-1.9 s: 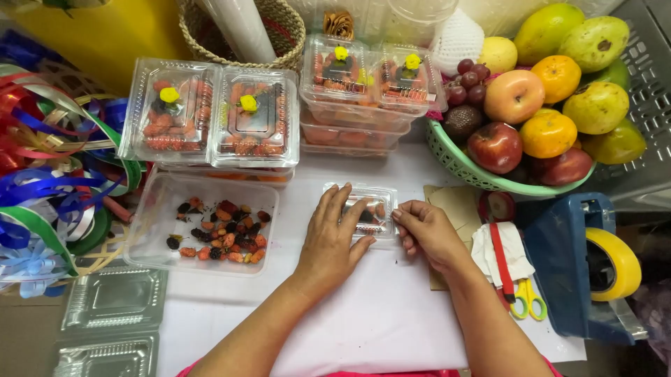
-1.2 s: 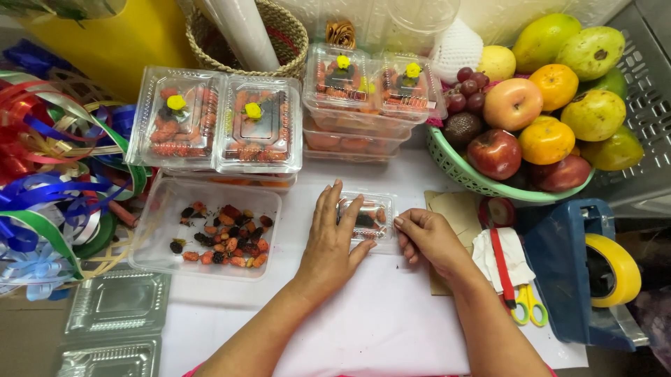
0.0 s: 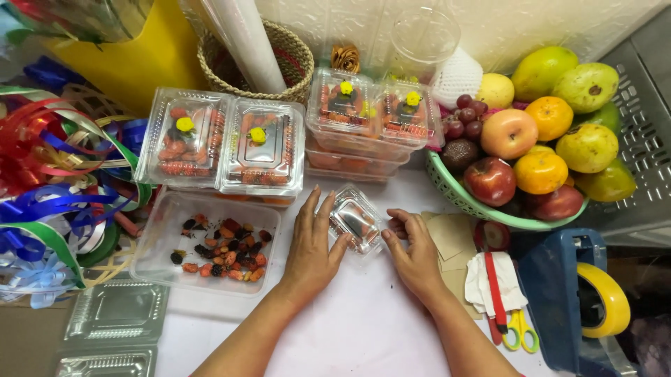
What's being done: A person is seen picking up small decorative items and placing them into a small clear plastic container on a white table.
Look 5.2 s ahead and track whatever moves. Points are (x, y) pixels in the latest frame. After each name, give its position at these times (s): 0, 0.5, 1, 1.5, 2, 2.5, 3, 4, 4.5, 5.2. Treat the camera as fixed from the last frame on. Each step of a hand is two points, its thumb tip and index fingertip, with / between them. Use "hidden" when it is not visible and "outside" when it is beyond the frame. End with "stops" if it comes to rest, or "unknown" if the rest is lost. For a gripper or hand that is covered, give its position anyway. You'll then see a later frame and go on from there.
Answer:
small clear clamshell box of berries: (355, 220) (356, 217) (359, 216) (359, 217) (359, 217) (360, 219) (358, 221) (361, 227) (366, 230) (368, 232)
left hand: (348, 233)/(332, 194) (349, 232)/(337, 197) (351, 232)/(338, 198) (352, 233)/(338, 198) (350, 229)/(336, 194) (350, 229)/(332, 194) (363, 247)/(341, 192) (336, 226)/(336, 197) (336, 228)/(345, 205) (354, 237)/(352, 211)
right hand: (383, 230)/(390, 210) (387, 227)/(385, 211) (392, 226)/(390, 207) (392, 224)/(391, 205) (389, 199)/(381, 201) (390, 202)/(388, 215) (388, 205)/(389, 221) (403, 198)/(397, 204) (445, 195)/(439, 190) (426, 24)/(421, 24)

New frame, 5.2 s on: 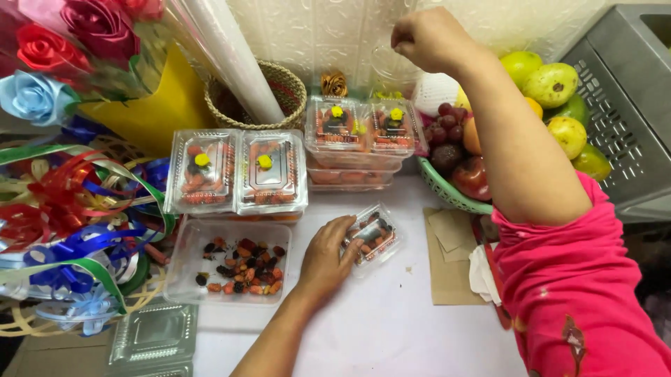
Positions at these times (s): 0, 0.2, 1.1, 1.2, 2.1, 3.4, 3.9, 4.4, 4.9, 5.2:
small yellow artificial flower: hidden hidden hidden hidden hidden (406, 50) (395, 56) (397, 48) (402, 76) (373, 200)
right hand: (400, 47)/(396, 47) (397, 69)/(389, 75) (395, 94)/(373, 92) (393, 97)/(386, 99) (404, 70)/(392, 72) (415, 44)/(404, 36) (407, 50)/(395, 45) (413, 36)/(400, 27) (416, 61)/(414, 53) (386, 183)/(379, 176)

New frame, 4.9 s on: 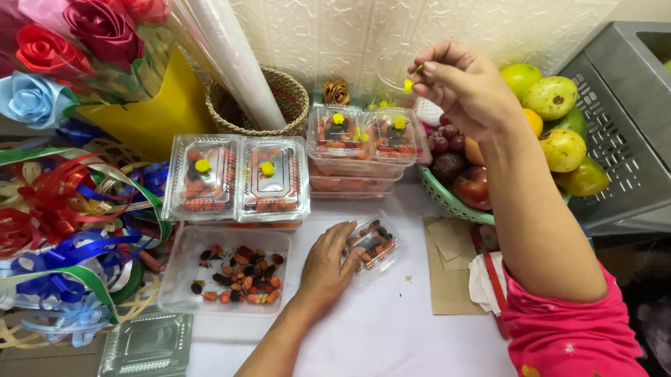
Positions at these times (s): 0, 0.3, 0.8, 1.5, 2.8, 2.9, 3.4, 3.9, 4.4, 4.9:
small yellow artificial flower: (409, 85) (377, 209) (352, 237) (350, 242) (361, 251) (362, 251) (364, 257) stops
left hand: (359, 249)/(354, 224) (361, 250)/(354, 221) (347, 241)/(350, 235) (344, 245)/(355, 230) (357, 256)/(362, 231) (356, 257)/(362, 234) (359, 258)/(369, 237) (361, 255)/(368, 241) (362, 258)/(364, 250) (363, 256)/(365, 252)
right hand: (423, 70)/(421, 63) (391, 192)/(384, 185) (366, 227)/(361, 223) (426, 43)/(426, 33) (370, 255)/(370, 243) (368, 255)/(371, 245) stops

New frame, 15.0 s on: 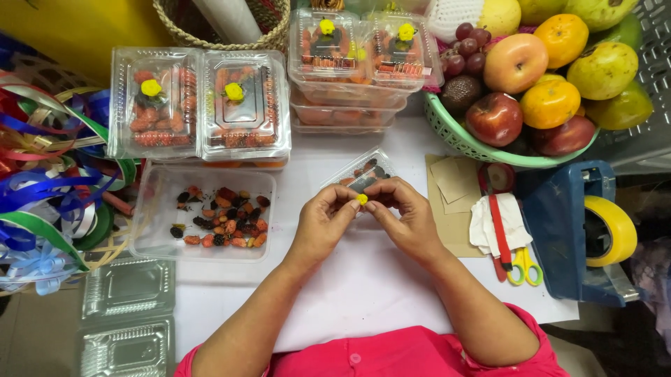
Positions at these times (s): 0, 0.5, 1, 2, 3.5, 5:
small yellow artificial flower: (362, 199) (362, 201) (363, 199) (365, 199) (366, 201) (342, 183)
left hand: (359, 203)/(362, 196) (359, 203)/(362, 200) (356, 203)/(360, 199) (359, 202)/(361, 202) (359, 206)/(363, 202) (333, 186)/(337, 184)
right hand: (368, 202)/(368, 192) (370, 201)/(367, 194) (366, 204)/(368, 188) (372, 200)/(367, 190) (369, 202)/(367, 192) (398, 202)/(400, 187)

